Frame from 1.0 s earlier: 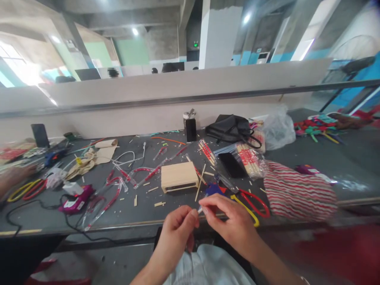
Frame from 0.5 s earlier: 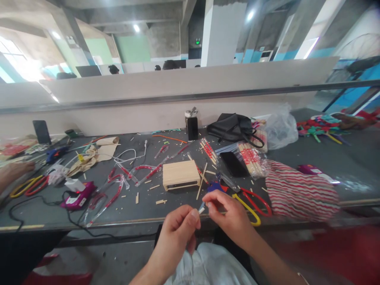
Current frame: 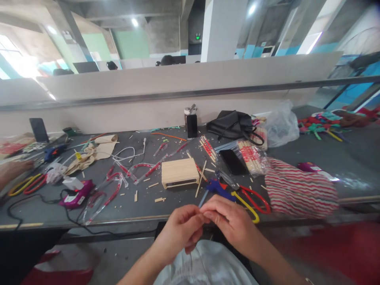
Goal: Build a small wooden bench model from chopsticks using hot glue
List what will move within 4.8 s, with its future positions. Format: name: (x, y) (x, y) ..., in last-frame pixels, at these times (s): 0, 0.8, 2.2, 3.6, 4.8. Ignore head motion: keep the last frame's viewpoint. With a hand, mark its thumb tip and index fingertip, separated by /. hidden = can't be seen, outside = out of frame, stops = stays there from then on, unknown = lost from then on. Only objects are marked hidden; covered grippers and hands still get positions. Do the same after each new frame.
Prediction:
short wooden chopstick piece: (202, 211) (205, 215) hidden (204, 218) (208, 224)
left hand: (207, 215)/(206, 225) (204, 221)/(206, 225) (210, 225)/(207, 232) (204, 220)/(204, 222) (176, 212)/(179, 218)
right hand: (206, 210)/(201, 215) (211, 209)/(206, 216) (211, 226)/(204, 228) (210, 216)/(206, 219) (212, 218)/(209, 224)

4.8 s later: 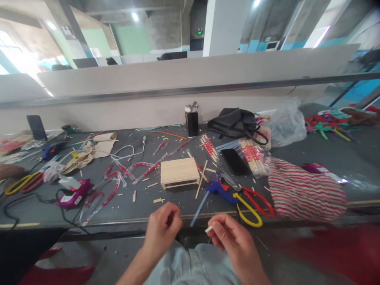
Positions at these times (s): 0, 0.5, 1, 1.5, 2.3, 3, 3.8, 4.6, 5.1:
short wooden chopstick piece: (209, 229) (215, 242) (204, 228) (205, 223) (206, 221) (207, 227) (205, 213) (204, 213) (198, 207)
short wooden chopstick piece: (153, 184) (154, 186) (175, 201) (203, 216) (208, 218) (209, 223) (207, 210) (205, 208) (197, 203)
left hand: (175, 215)/(178, 221) (150, 185)/(151, 189) (174, 205)/(173, 191) (206, 220)/(205, 223) (209, 226)/(208, 235) (208, 230)/(209, 239) (210, 218)/(207, 227) (206, 215)/(207, 222) (201, 210)/(201, 218)
right hand: (213, 223)/(209, 228) (217, 232)/(217, 245) (207, 220)/(206, 227) (203, 212)/(206, 221) (209, 226)/(208, 228) (213, 224)/(212, 233) (206, 214)/(205, 219) (205, 208)/(208, 216) (233, 203)/(232, 197)

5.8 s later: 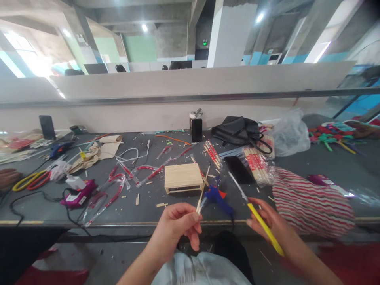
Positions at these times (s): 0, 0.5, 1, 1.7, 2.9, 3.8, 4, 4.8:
short wooden chopstick piece: (199, 210) (213, 221) (214, 224) (213, 226) (204, 220) (207, 217) (206, 217) hidden
short wooden chopstick piece: (198, 206) (213, 216) (215, 220) (213, 222) (205, 217) (209, 214) (207, 215) hidden
scissors with red and yellow handles: (251, 207) (242, 247) (243, 250) (239, 251) (232, 246) (229, 242) (227, 243) (236, 263)
left hand: (201, 214)/(201, 221) (213, 225)/(213, 233) (214, 231)/(213, 237) (212, 232)/(212, 237) (203, 219)/(205, 226) (208, 220)/(206, 227) (207, 220)/(206, 229) (212, 232)/(218, 247)
right hand: (248, 216)/(247, 200) (233, 254)/(221, 232) (233, 257)/(221, 235) (223, 247)/(217, 240) (218, 242)/(212, 233) (215, 239)/(211, 230) (215, 238)/(209, 233) (225, 255)/(216, 247)

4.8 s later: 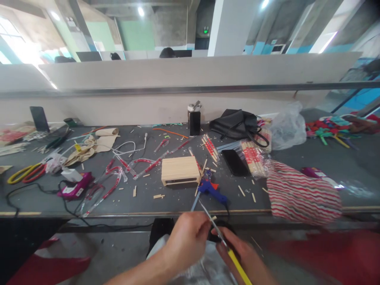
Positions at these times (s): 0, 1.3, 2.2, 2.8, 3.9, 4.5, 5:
short wooden chopstick piece: hidden (217, 235) (202, 205) (209, 208) (212, 216) (203, 207) (206, 210)
short wooden chopstick piece: hidden (216, 232) (202, 204) (208, 206) (213, 212) (202, 205) (206, 207)
scissors with red and yellow handles: (228, 249) (236, 254) (241, 193) stops
left hand: (207, 221)/(212, 235) (218, 231)/(218, 244) (202, 205)/(206, 208) (211, 212)/(214, 215) (215, 215)/(219, 220) (204, 201)/(206, 203) (205, 203)/(208, 205)
right hand: (218, 242)/(210, 235) (225, 250)/(221, 244) (211, 216)/(209, 194) (211, 218)/(206, 206) (215, 218)/(209, 209) (206, 212)/(203, 207) (204, 207)/(205, 216)

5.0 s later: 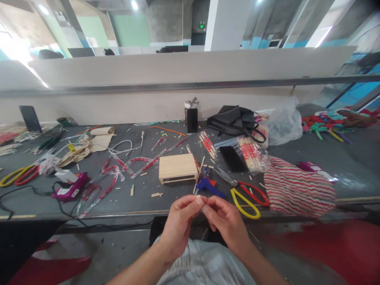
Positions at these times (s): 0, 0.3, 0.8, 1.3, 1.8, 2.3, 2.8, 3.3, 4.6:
short wooden chopstick piece: (204, 208) (206, 209) (207, 211) (213, 218) (208, 204) (206, 199) (212, 204) hidden (209, 214)
short wooden chopstick piece: (204, 205) (206, 206) (208, 208) (213, 217) (206, 203) (204, 197) (210, 202) hidden (208, 212)
scissors with red and yellow handles: (239, 189) (239, 189) (239, 189) (239, 189) (238, 189) (239, 189) (255, 229) (244, 241) (250, 237)
left hand: (203, 201)/(206, 202) (206, 203)/(206, 218) (193, 188)/(198, 190) (207, 220)/(214, 231) (208, 204)/(210, 215) (207, 201)/(208, 206) (211, 204)/(214, 214) (212, 219)/(216, 220) (209, 213)/(214, 222)
right hand: (202, 205)/(203, 213) (208, 210)/(213, 220) (211, 215)/(217, 221) (218, 221)/(222, 228) (246, 196)/(241, 188) (246, 198)/(242, 183) (238, 231)/(235, 210) (232, 248)/(228, 219) (235, 235)/(232, 219)

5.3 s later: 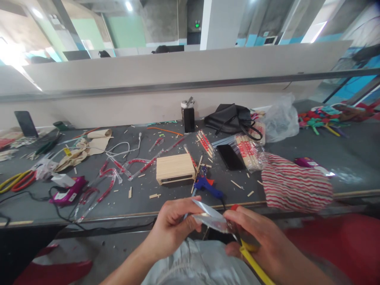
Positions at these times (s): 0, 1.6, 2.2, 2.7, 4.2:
short wooden chopstick piece: hidden (213, 221) (212, 208) (190, 204) hidden
short wooden chopstick piece: hidden (213, 219) (212, 206) (189, 203) hidden
scissors with red and yellow handles: (237, 237) (236, 219) (239, 209) hidden (232, 188)
left hand: (203, 218)/(211, 224) (211, 218)/(212, 234) (210, 213)/(211, 213) (185, 196)/(188, 202) (139, 182)/(139, 183)
right hand: (228, 244)/(224, 220) (219, 221)/(217, 207) (220, 203)/(222, 194) unknown

